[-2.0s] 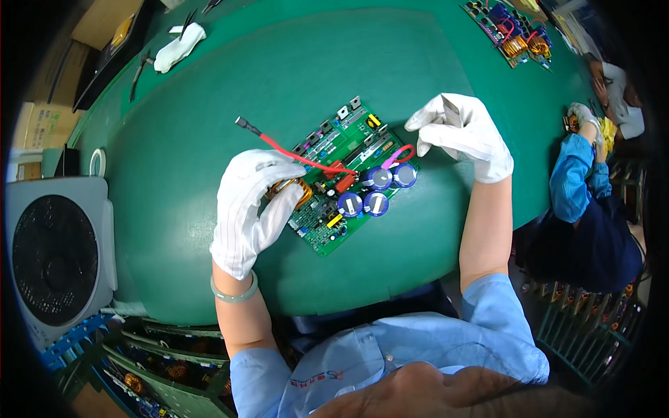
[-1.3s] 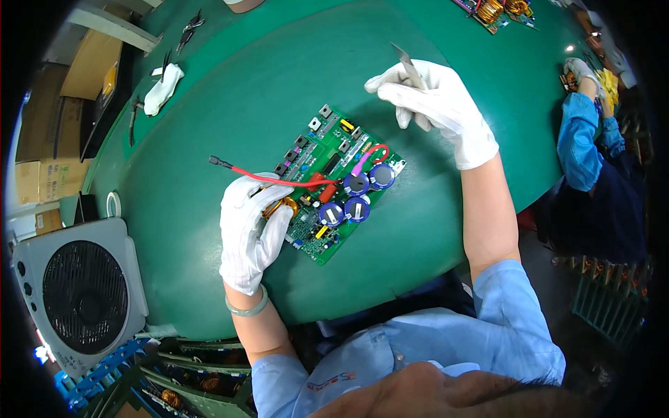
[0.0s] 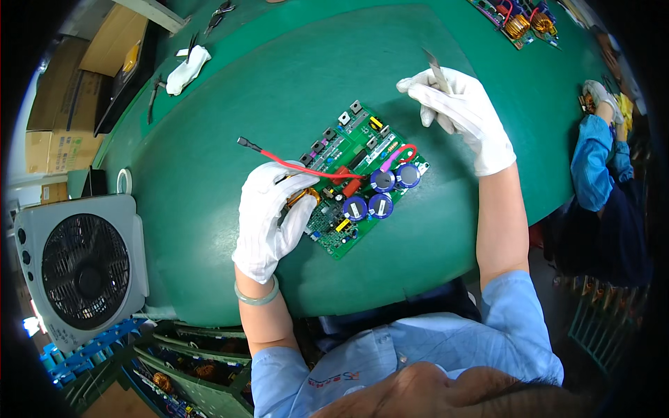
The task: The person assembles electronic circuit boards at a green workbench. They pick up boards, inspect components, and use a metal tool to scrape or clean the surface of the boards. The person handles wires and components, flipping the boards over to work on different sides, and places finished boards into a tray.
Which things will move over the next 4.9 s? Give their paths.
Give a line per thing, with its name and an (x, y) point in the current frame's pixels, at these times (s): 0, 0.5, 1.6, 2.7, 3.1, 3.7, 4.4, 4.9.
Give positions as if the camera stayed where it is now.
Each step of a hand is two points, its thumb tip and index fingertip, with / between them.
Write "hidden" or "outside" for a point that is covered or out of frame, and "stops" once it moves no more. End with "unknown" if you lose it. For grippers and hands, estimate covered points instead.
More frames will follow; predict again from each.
green circuit board with blue capacitors, copper coil and red wire: (347, 180) (346, 179) (346, 180) (293, 153) (294, 155) stops
flat metal scraper blade: (437, 72) (432, 75) (428, 76) (421, 89) (419, 91) (422, 100) stops
left hand: (312, 200)/(313, 180) (308, 202)/(311, 180) (325, 210)/(324, 173) (245, 168)/(264, 151) (245, 172)/(262, 154) (243, 180)/(257, 162) (242, 185)/(254, 164) (249, 179)/(260, 157)
right hand: (408, 87)/(405, 88) (404, 89)/(400, 91) (401, 92)/(397, 92) (397, 99)/(369, 99) (391, 108)/(370, 101) (389, 117)/(371, 107) (389, 126)/(372, 114) (392, 125)/(373, 109)

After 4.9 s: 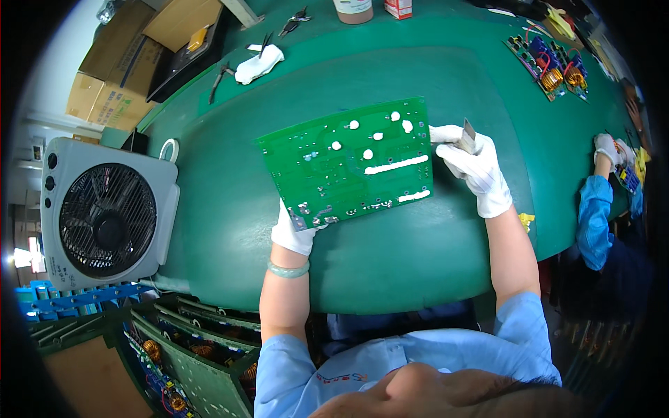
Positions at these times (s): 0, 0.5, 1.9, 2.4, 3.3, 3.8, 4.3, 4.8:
flat metal scraper blade: (467, 137) (471, 136) (470, 135) (470, 136) (465, 141) (465, 140) (463, 130) (424, 131)
left hand: (303, 174)/(315, 158) (312, 170)/(323, 153) (316, 171)/(324, 152) (313, 175)/(317, 154) (306, 206)/(285, 183) (311, 203)/(291, 179) (304, 171)/(311, 156) (299, 171)/(304, 158)
right hand: (439, 150)/(426, 134) (446, 150)/(431, 131) (446, 148)/(431, 131) (444, 148)/(431, 130) (437, 149)/(424, 138) (438, 147)/(426, 135) (438, 139)/(428, 130) (425, 141)/(426, 118)

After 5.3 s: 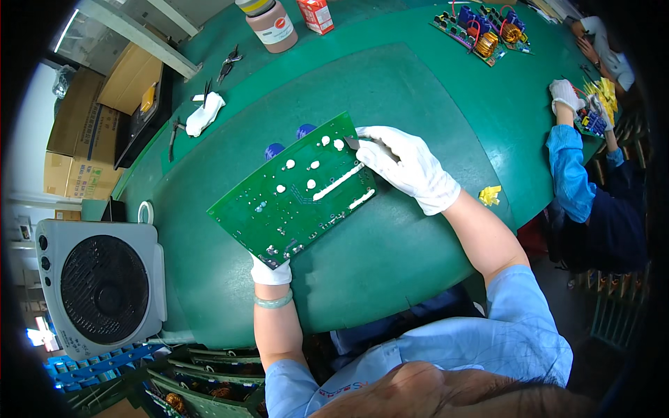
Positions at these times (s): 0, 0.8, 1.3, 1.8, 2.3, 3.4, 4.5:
green circuit board with blue capacitors, copper coil and red wire: (299, 190) (299, 188) (295, 185) (286, 179) (282, 180) (259, 195) (295, 199)
flat metal scraper blade: (358, 145) (369, 135) (383, 121) (392, 129) (394, 143) (388, 147) (377, 205)
left hand: (260, 207)/(266, 193) (256, 204)/(269, 189) (252, 200)/(268, 183) (247, 201)/(263, 183) (245, 199)/(261, 181) (250, 208)/(245, 213) (330, 205)/(326, 193)
right hand: (361, 157)/(360, 136) (365, 144)/(367, 113) (379, 128)/(368, 97) (379, 140)/(378, 109) (386, 153)/(382, 128) (385, 161)/(382, 138) (380, 211)/(386, 204)

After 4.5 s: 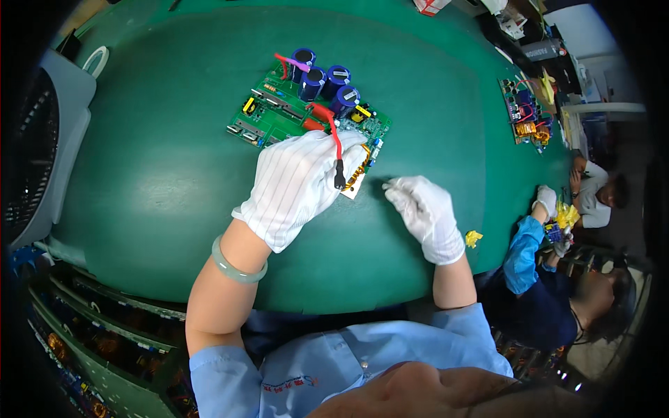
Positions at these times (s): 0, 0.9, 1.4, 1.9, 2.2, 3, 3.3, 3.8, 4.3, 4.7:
flat metal scraper blade: (385, 185) (369, 192) stops
right hand: (385, 193)/(396, 190) (375, 208)/(377, 180) (375, 204)/(376, 177) (374, 203)/(376, 179) (373, 204)/(376, 179) (373, 201)/(375, 176) (372, 202)/(375, 178) (378, 198)/(381, 178) (375, 203)/(378, 179) (374, 202)/(376, 178)

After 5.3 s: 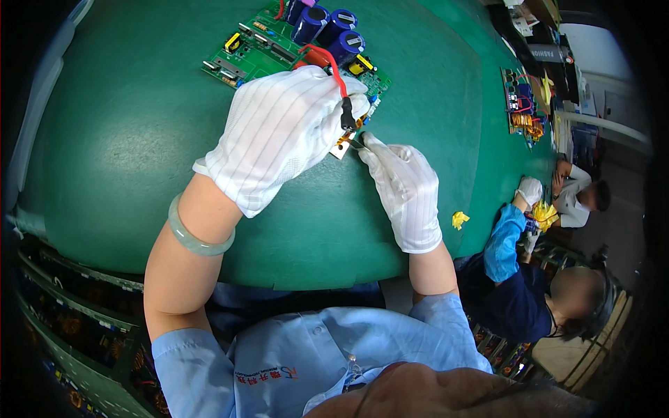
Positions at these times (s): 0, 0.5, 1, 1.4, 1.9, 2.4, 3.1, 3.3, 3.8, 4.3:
green circuit board with blue capacitors, copper coil and red wire: (296, 72) (301, 72) (304, 72) (304, 72) (303, 73) (305, 72) (308, 68) stops
flat metal scraper blade: (356, 143) (349, 146) (346, 146) (347, 144) (350, 147) (349, 149) (349, 147) (362, 144) (359, 135) (356, 128)
left hand: (345, 105)/(347, 86) (347, 104)/(352, 84) (341, 102)/(347, 85) (336, 96)/(343, 79) (340, 87)/(338, 76) (342, 83)/(349, 60) (338, 83)/(344, 62) (335, 78)/(345, 56) (343, 105)/(355, 85) (344, 106)/(352, 86)
right hand: (365, 158)/(371, 140) (362, 164)/(368, 142) (362, 165)/(366, 138) (365, 162)/(366, 139) (367, 163)/(367, 141) (366, 165)/(366, 142) (363, 162)/(365, 142) (373, 162)/(376, 143) (370, 142)/(378, 126) (363, 135)/(375, 129)

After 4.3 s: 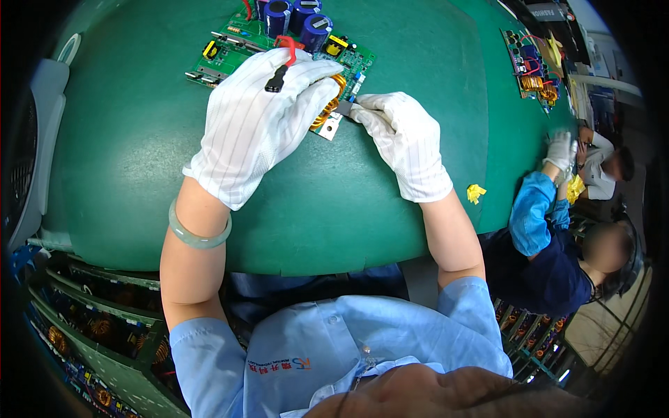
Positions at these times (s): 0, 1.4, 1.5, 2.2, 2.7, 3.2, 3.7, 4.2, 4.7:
flat metal scraper blade: (347, 109) (353, 108) (352, 108) (352, 113) (350, 113) (353, 119) (351, 118) (360, 118) (356, 122)
right hand: (355, 115)/(367, 107) (362, 113)/(369, 107) (363, 114)/(369, 107) (363, 118)/(372, 111) (362, 117)/(370, 111) (369, 126)/(372, 115) (370, 127)/(360, 108) (383, 129)/(379, 110) (373, 129)/(375, 116)

